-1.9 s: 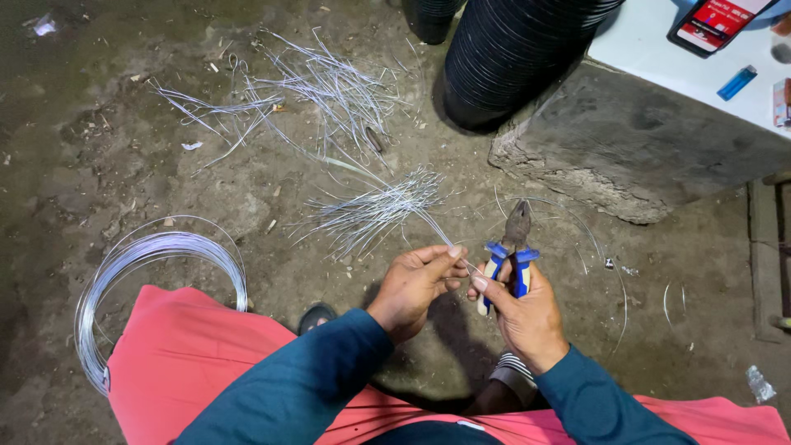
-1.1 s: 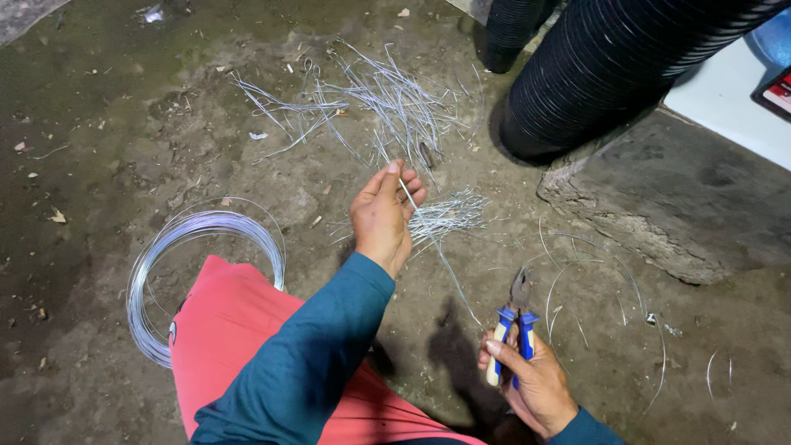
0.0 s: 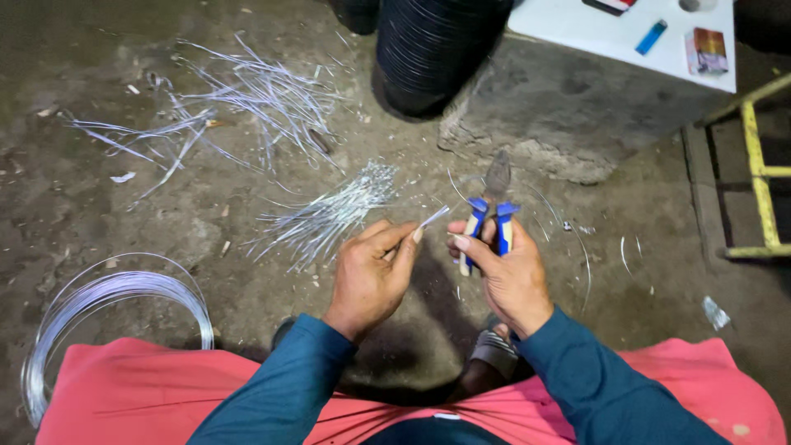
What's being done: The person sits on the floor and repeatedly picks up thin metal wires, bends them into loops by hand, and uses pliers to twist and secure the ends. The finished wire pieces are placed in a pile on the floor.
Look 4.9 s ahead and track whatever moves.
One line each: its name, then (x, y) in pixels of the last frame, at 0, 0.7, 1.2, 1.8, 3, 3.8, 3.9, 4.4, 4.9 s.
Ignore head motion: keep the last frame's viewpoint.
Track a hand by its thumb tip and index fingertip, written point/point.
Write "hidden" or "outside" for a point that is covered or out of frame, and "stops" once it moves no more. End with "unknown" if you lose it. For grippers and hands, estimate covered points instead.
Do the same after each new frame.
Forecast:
blue and cream handled pliers: (491, 210) (485, 213) (457, 252) (441, 257) (443, 257) (419, 286) (426, 290) (430, 303) (446, 319)
thin silver wire bundle: (423, 225) (438, 249) (413, 226) (411, 225) (333, 201) (313, 227) (309, 223) hidden hidden
left hand: (414, 235)/(415, 226) (429, 259)/(431, 253) (406, 236)/(408, 234) (405, 237)/(408, 235) (330, 196)/(341, 193) (307, 219)/(311, 220) (308, 219)/(311, 218) (152, 133)/(159, 127) (274, 187)/(272, 183)
right hand: (463, 241)/(473, 230) (452, 241)/(461, 234) (452, 267)/(463, 274) (440, 275)/(456, 276) (437, 286)/(453, 290) (416, 307)/(425, 311) (423, 306)/(433, 308) (448, 332)/(443, 309) (440, 264)/(442, 261)

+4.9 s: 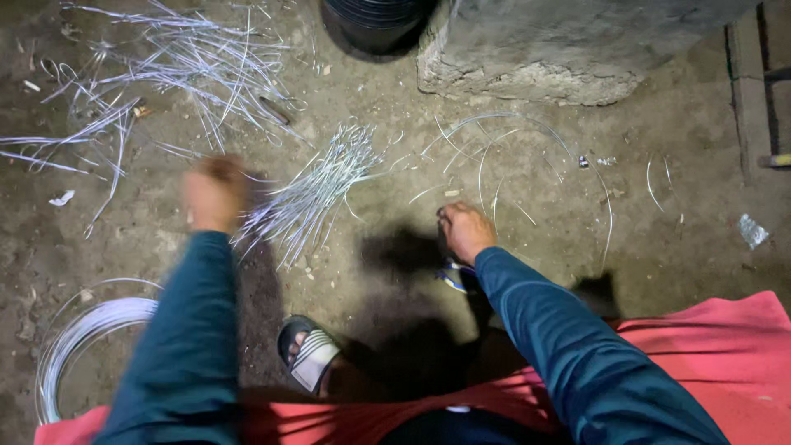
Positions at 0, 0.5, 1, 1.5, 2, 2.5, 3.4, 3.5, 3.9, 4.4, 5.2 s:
thin silver wire strands with looped end: hidden (475, 162) (448, 181) (459, 149) (456, 179) (474, 213) (526, 196) (528, 193) stops
left hand: (232, 167)/(230, 162) (395, 201)/(397, 174) (394, 179)/(394, 180) (403, 143)/(403, 125) (451, 211)/(454, 193) (478, 260)/(490, 272) (470, 304)/(500, 292) (469, 299)/(500, 289) (475, 289)/(509, 272) (474, 290)/(508, 275) (451, 293)/(475, 290)
right hand: (443, 222)/(445, 217) (448, 199)/(443, 191) (453, 186)/(453, 182) (474, 156)/(474, 147) (474, 206)/(476, 195) (487, 235)/(478, 227) (616, 145)/(605, 147) (620, 138)/(610, 137) (604, 131)/(678, 78) (598, 126)/(639, 83) (623, 141)/(624, 112)

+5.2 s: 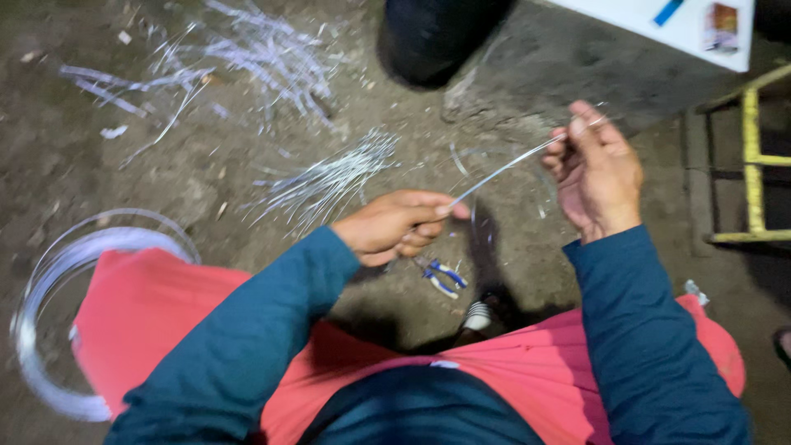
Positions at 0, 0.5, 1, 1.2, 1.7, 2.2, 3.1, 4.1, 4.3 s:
thin silver wire strands with looped end: (509, 166) (482, 176) (480, 188) (479, 183) (484, 183) (480, 188) (475, 190) (465, 201) (464, 200)
left hand: (444, 212)/(462, 217) (442, 213)/(451, 202) (478, 197)/(474, 193) (472, 200)/(480, 189) (480, 197)/(484, 181) (472, 195)/(475, 183) (463, 195)/(465, 191) (458, 201)/(460, 194) (457, 196)/(459, 187)
right hand: (578, 123)/(581, 109) (537, 155)/(534, 159) (490, 185)/(486, 186) (489, 187)/(479, 191) (492, 187)/(483, 191) (528, 182)/(494, 187) (486, 204)/(489, 191) (474, 216)/(464, 215) (473, 213)/(465, 208)

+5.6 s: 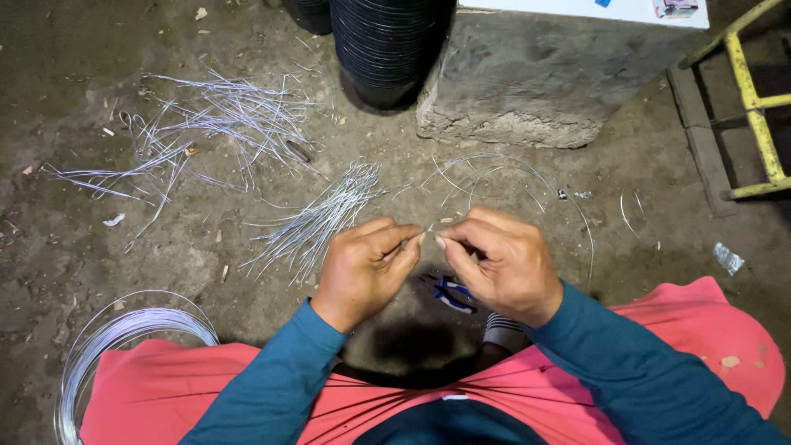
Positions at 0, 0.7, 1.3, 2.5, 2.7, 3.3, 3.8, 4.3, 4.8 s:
thin silver wire strands with looped end: (430, 231) (431, 238) (424, 229) (430, 248) (438, 262) (435, 250) (440, 264) (438, 260) (433, 257)
left hand: (419, 242)/(419, 231) (417, 245)/(419, 240) (413, 241)/(414, 230) (421, 256)/(419, 251) (428, 271)/(425, 265) (424, 253)/(425, 257) (434, 272)/(432, 276) (424, 268)/(424, 264) (424, 266)/(422, 261)
right hand: (445, 242)/(445, 237) (445, 246)/(441, 250) (440, 243)/(439, 237) (444, 256)/(445, 242) (452, 273)/(454, 268) (442, 262)/(447, 245) (454, 265)/(454, 258) (456, 254)/(453, 257) (443, 266)/(448, 255)

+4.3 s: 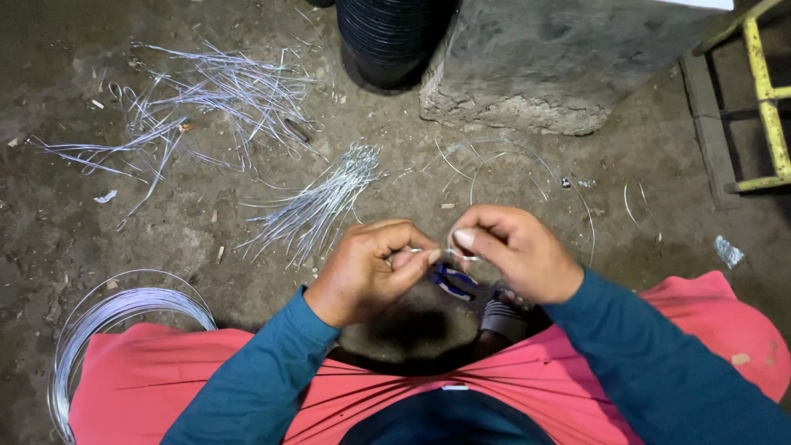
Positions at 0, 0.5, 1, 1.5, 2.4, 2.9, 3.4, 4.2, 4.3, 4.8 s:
blue and cream handled pliers: (451, 281) (451, 281) (451, 281) (451, 281) (451, 281) (451, 281) (430, 283) (355, 224) (327, 231) (340, 242)
thin silver wire strands with looped end: (444, 251) (439, 248) (450, 273) (451, 267) (435, 165) (455, 154) (400, 130) (405, 122) (417, 121) (429, 132)
left hand: (430, 258)/(429, 254) (430, 257)/(427, 251) (435, 283)/(435, 277) (437, 277)/(435, 270) (458, 261)/(456, 225) (426, 239)/(428, 228) (398, 223)/(396, 214) (370, 203)/(371, 196) (376, 206)/(377, 198) (374, 215)/(376, 203)
right hand: (462, 245)/(458, 248) (449, 257)/(454, 246) (463, 284)/(470, 293) (459, 273)/(464, 279) (461, 239)/(453, 240) (450, 272)/(452, 262) (451, 293)/(454, 275) (441, 220)/(451, 194) (441, 221)/(450, 192) (448, 252)/(454, 243)

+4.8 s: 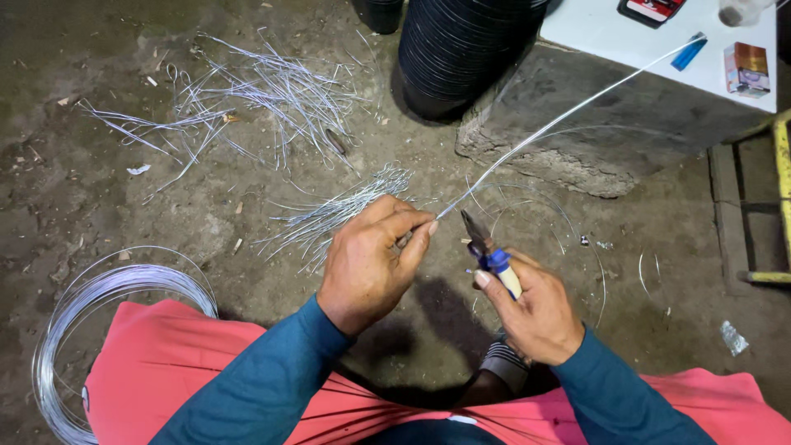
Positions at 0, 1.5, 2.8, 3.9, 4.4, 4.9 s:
blue and cream handled pliers: (491, 253) (474, 267) stops
thin silver wire strands with looped end: (501, 162) (514, 176) (508, 178) (510, 186) stops
left hand: (430, 230)/(431, 218) (436, 244)/(445, 253) (437, 250)/(435, 220) (438, 246)/(441, 234) (442, 241)/(448, 244) (438, 242)/(449, 247)
right hand: (481, 279)/(486, 271) (465, 297)/(468, 273) (471, 289)/(476, 273) (466, 293)/(470, 273) (465, 297)/(462, 280) (463, 293)/(469, 277)

